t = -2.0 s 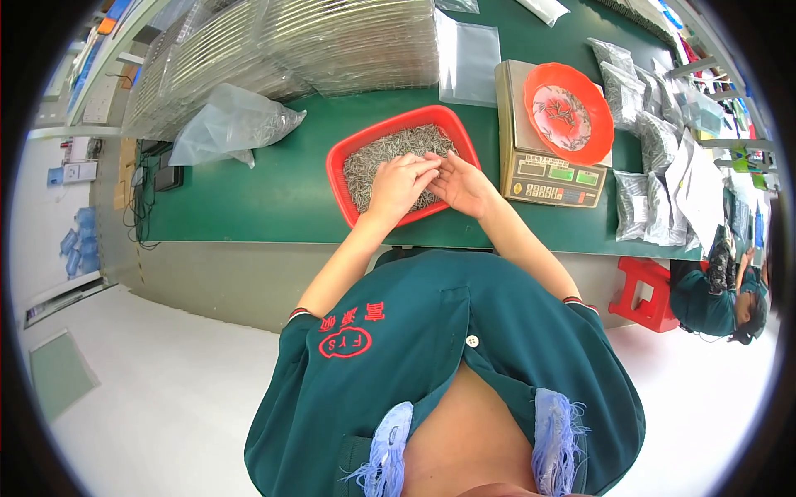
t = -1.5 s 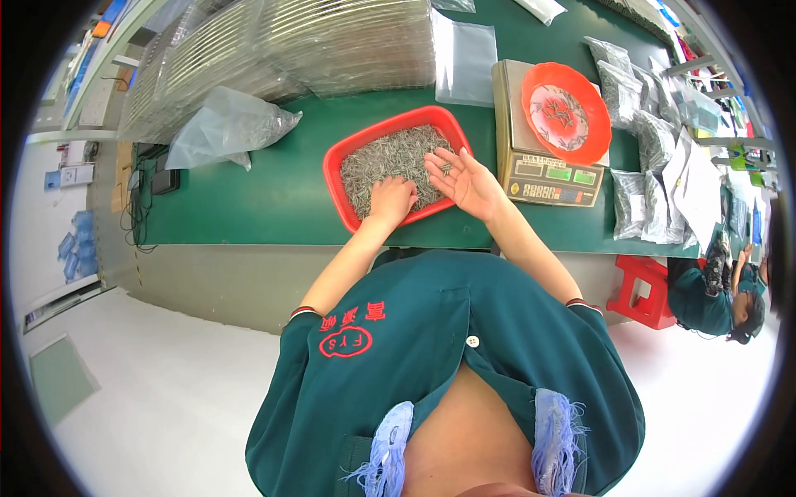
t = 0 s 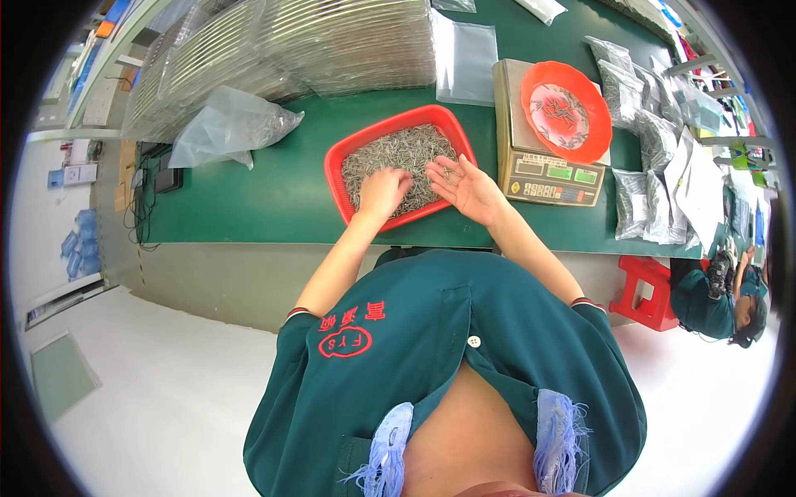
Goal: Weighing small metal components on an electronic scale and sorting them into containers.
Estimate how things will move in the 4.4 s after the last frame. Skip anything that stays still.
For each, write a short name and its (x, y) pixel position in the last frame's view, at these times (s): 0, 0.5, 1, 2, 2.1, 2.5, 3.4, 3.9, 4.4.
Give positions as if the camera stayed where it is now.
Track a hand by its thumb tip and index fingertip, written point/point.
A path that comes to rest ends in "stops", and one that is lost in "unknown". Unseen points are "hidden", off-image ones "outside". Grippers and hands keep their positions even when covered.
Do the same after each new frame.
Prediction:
small bunch of metal pins: (445, 174) (511, 137) hidden hidden hidden hidden hidden hidden hidden
small bunch of metal pins: hidden hidden hidden (454, 178) (457, 178) (443, 179) (467, 154) (503, 140) (510, 140)
left hand: (411, 186)/(408, 181) (410, 202)/(408, 197) (412, 201)/(410, 198) (418, 200)/(414, 197) (415, 194)/(412, 192) (393, 183)/(392, 181) (395, 201)/(392, 192) (399, 199)/(397, 196) (400, 191)/(396, 189)
right hand: (463, 155)/(438, 160) (537, 123)/(508, 115) (570, 114)/(551, 103) (473, 155)/(447, 157) (474, 156)/(449, 157) (454, 160)/(432, 161) (489, 135)/(458, 132) (529, 126)/(497, 117) (539, 129)/(505, 117)

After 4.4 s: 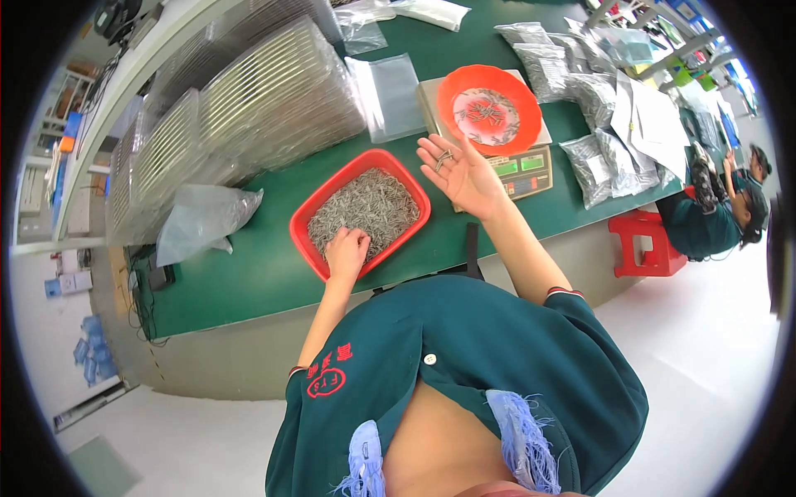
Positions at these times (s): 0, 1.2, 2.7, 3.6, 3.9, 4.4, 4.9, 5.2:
small bunch of metal pins: hidden hidden hidden hidden hidden (397, 207) (414, 185) (475, 121)
left hand: (367, 238)/(363, 237) (367, 243)/(365, 240) (377, 207)/(375, 203) (370, 236)/(367, 236) (375, 218)/(371, 215) (371, 224)/(365, 220) (381, 246)/(377, 243) (373, 242)/(372, 242)
right hand: (466, 136)/(432, 138) (470, 112)/(451, 115) (413, 190)/(391, 202) (502, 76)/(489, 80) (413, 159)/(396, 173) (408, 184)/(385, 195) (431, 161)/(401, 168) (498, 107)/(466, 105)

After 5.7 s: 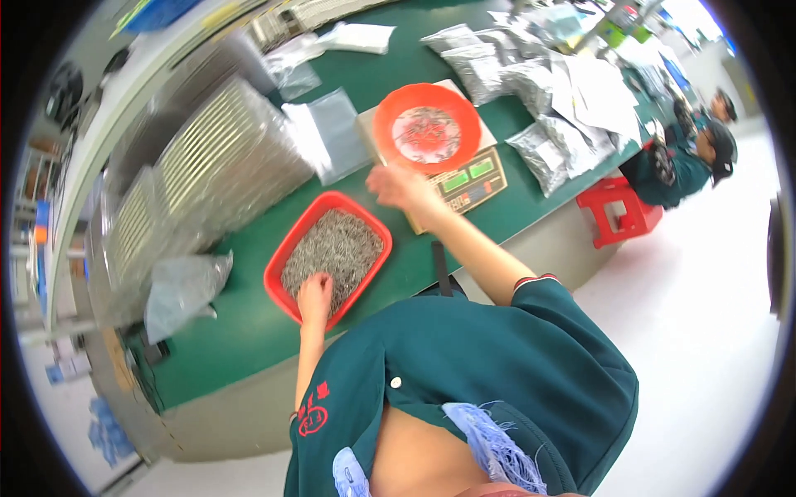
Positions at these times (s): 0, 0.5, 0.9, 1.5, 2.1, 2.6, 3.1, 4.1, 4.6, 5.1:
left hand: (329, 279)/(326, 279) (331, 272)/(327, 272) (312, 264)/(308, 263) (276, 253)/(282, 256) (286, 254)/(283, 252) (325, 247)/(312, 235) (320, 250)/(315, 247) (352, 237)/(346, 224) (346, 262)/(339, 256) (343, 244)/(347, 244)
right hand: (386, 174)/(374, 175) (379, 283)/(372, 298) (426, 288)/(411, 303) (553, 279)/(540, 288) (507, 249)/(496, 267) (378, 267)/(368, 277) (352, 248)/(344, 261) (352, 221)/(342, 226) (367, 204)/(347, 217) (370, 202)/(348, 216)

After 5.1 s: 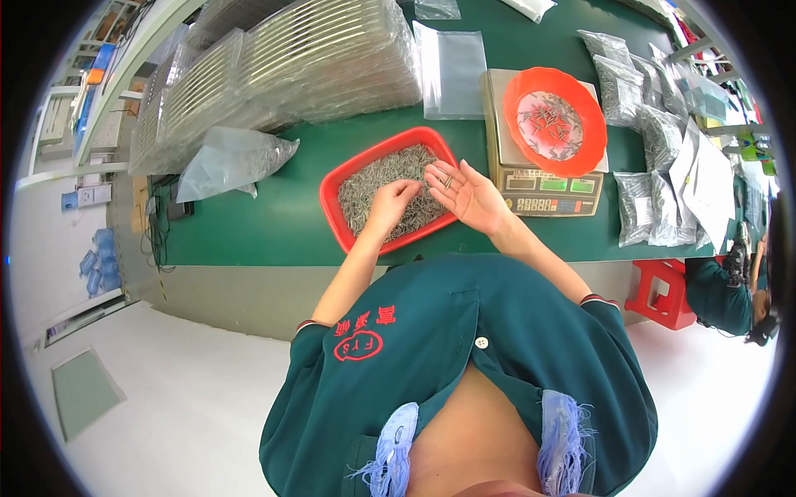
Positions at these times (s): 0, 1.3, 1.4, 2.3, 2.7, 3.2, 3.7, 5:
small bunch of metal pins: (448, 183) (465, 176) (470, 174) hidden hidden hidden hidden hidden
left hand: (416, 186)/(420, 188) (416, 219)/(409, 209) (421, 221)/(417, 214) (407, 201)/(407, 200) (409, 183)/(408, 180) (429, 186)/(433, 174) (425, 181)/(426, 170) (411, 199)/(409, 198)
right hand: (466, 161)/(436, 163) (486, 156)/(450, 158) (494, 154)/(457, 154) (573, 105)/(563, 104) (467, 151)/(447, 158) (449, 165)/(423, 174) (454, 163)/(427, 171) (573, 114)/(550, 106)

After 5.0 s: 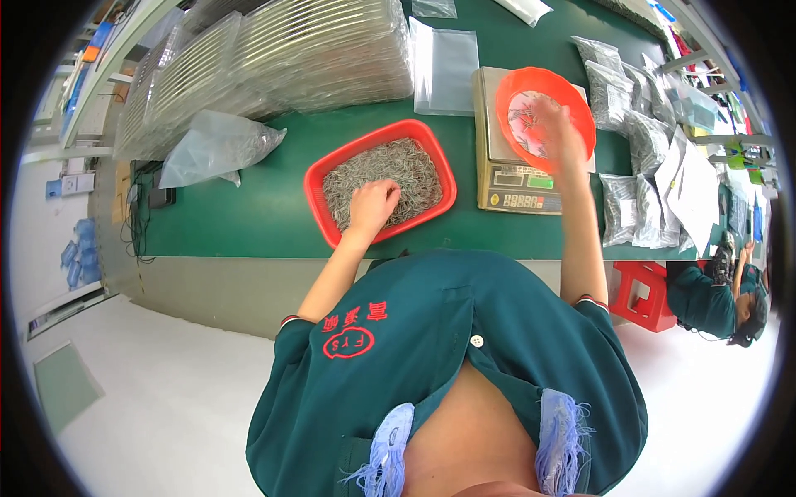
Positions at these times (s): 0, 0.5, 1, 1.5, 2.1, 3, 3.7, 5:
small bunch of metal pins: hidden (426, 180) (425, 183) (477, 158) hidden hidden hidden hidden
left hand: (398, 192)/(395, 191) (419, 180)/(422, 175) (405, 169)/(412, 158) (397, 210)/(394, 205) (388, 208)/(387, 206) (416, 225)/(412, 224) (417, 261)/(407, 254) (394, 277)/(387, 267)
right hand: (563, 114)/(541, 105) (443, 161)/(417, 168) (448, 161)/(421, 168) (503, 140)/(470, 137) (610, 121)/(595, 108) (598, 274)/(591, 264) (614, 254)/(598, 243) (615, 260)/(596, 251)

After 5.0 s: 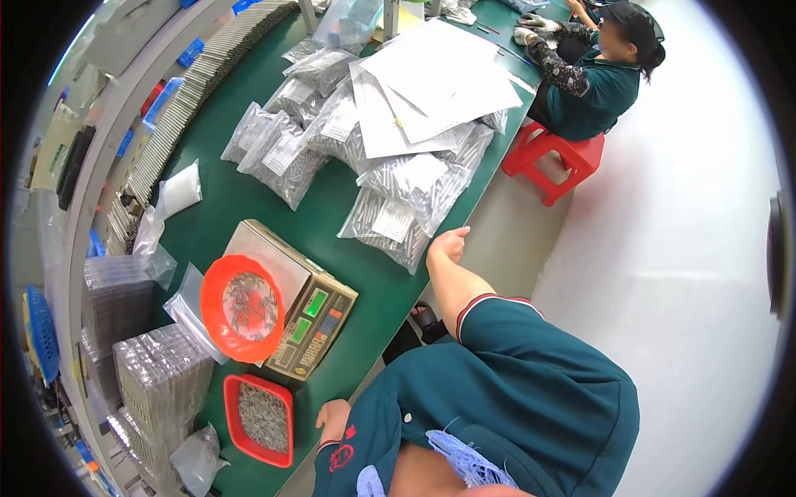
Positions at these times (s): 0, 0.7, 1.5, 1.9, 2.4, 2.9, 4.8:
left hand: (363, 418)/(354, 415) (367, 408)/(360, 403) (372, 420)/(368, 413) (371, 424)/(369, 416) (370, 429)/(371, 419) (364, 429)/(367, 420) (341, 442)/(354, 439)

